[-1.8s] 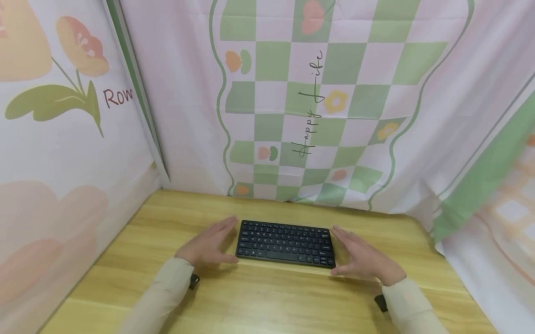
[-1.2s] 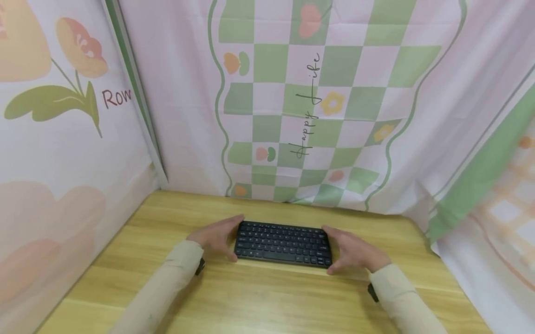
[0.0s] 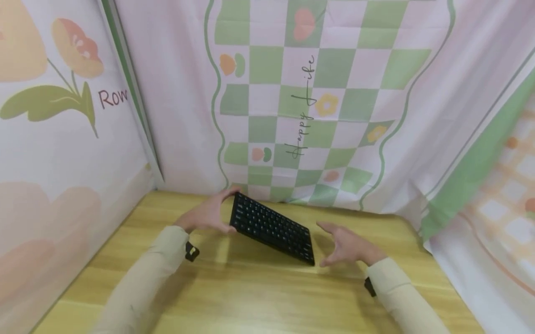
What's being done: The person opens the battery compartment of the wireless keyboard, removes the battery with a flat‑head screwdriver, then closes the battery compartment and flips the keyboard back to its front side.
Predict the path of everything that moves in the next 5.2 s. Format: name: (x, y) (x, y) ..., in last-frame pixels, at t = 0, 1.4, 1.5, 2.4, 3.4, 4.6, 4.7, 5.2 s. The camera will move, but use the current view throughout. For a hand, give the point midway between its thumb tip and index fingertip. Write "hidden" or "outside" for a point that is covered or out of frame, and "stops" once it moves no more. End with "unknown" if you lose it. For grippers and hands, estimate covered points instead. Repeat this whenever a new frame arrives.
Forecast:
black wireless keyboard: (272, 228) (265, 212) (266, 212) (307, 245) (276, 255) stops
small black battery cover: hidden hidden hidden (343, 227) (307, 241) (304, 241) stops
left hand: (249, 209) (284, 175) (284, 180) (271, 243) (244, 247) stops
right hand: (330, 243) (283, 173) (286, 174) (365, 243) (332, 256) (315, 239) stops

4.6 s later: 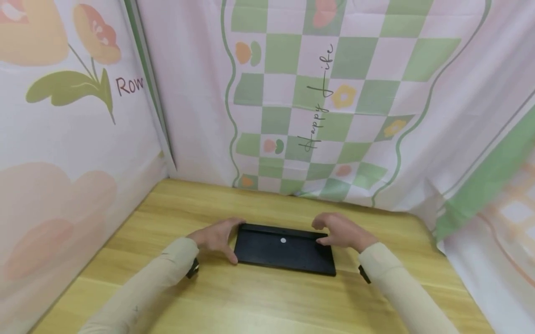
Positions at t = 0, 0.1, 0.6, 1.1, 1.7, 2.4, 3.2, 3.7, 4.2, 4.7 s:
small black battery cover: (314, 236) (314, 236) (312, 236) (313, 235) (314, 235) (316, 225) stops

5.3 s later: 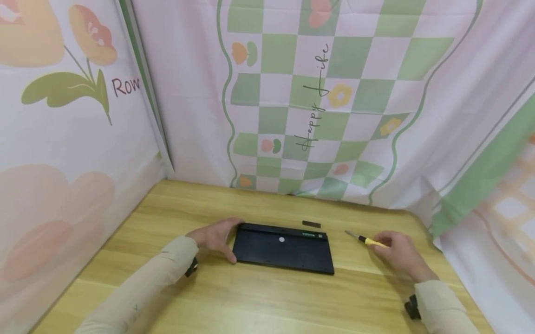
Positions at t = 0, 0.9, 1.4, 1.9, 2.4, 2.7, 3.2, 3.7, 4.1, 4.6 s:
yellow-handled screwdriver: (374, 243) (362, 233) (345, 230) (338, 230) (327, 224) (330, 223) (339, 227) (345, 230) (361, 230) (372, 236)
right hand: (382, 246) (370, 236) (353, 231) (347, 231) (340, 227) (339, 227) (349, 227) (355, 230) (369, 231) (378, 238)

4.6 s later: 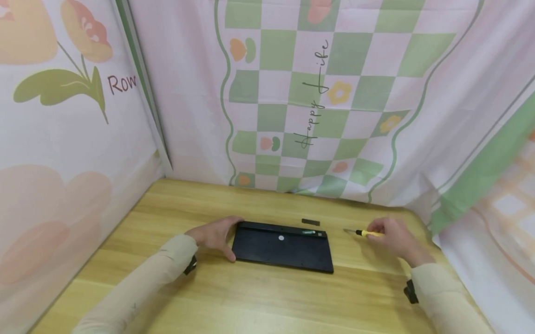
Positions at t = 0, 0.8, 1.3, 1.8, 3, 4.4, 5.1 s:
yellow-handled screwdriver: (371, 234) (371, 247) stops
small green battery: (308, 232) (308, 232) (308, 232) (308, 232) (309, 233) (328, 218) (328, 219)
right hand: (377, 236) (378, 247) (372, 241) (342, 232) (323, 234) (345, 219) (344, 220)

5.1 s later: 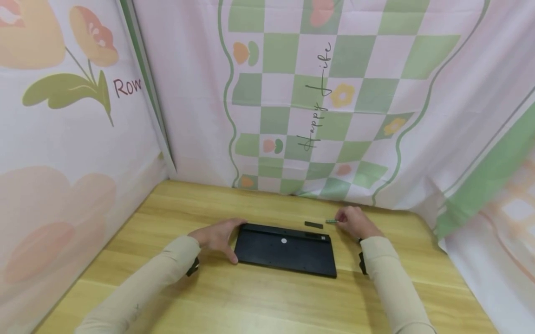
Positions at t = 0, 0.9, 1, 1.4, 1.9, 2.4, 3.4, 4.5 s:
small black battery cover: (313, 225) (313, 225) (313, 225) (313, 225) (312, 225) (312, 225) (315, 230) (315, 235)
right hand: (348, 223) (346, 220) (343, 220) (331, 221) (329, 223) (325, 225) (329, 226) (326, 234)

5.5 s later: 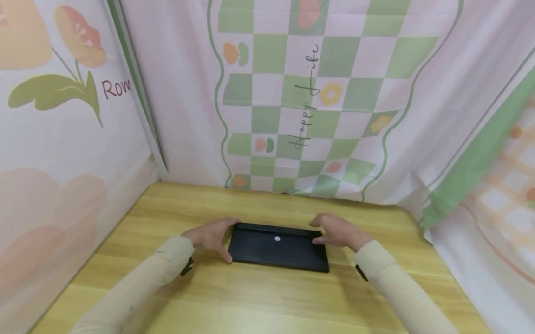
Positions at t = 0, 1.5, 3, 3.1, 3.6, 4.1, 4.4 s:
black wireless keyboard: (278, 247) (275, 246) (278, 211) (278, 211) (282, 210) (298, 214) (311, 218)
left hand: (248, 239) (244, 238) (289, 170) (291, 171) (294, 175) (287, 214) (284, 234)
right hand: (322, 234) (330, 251) (296, 172) (293, 173) (296, 174) (326, 180) (351, 191)

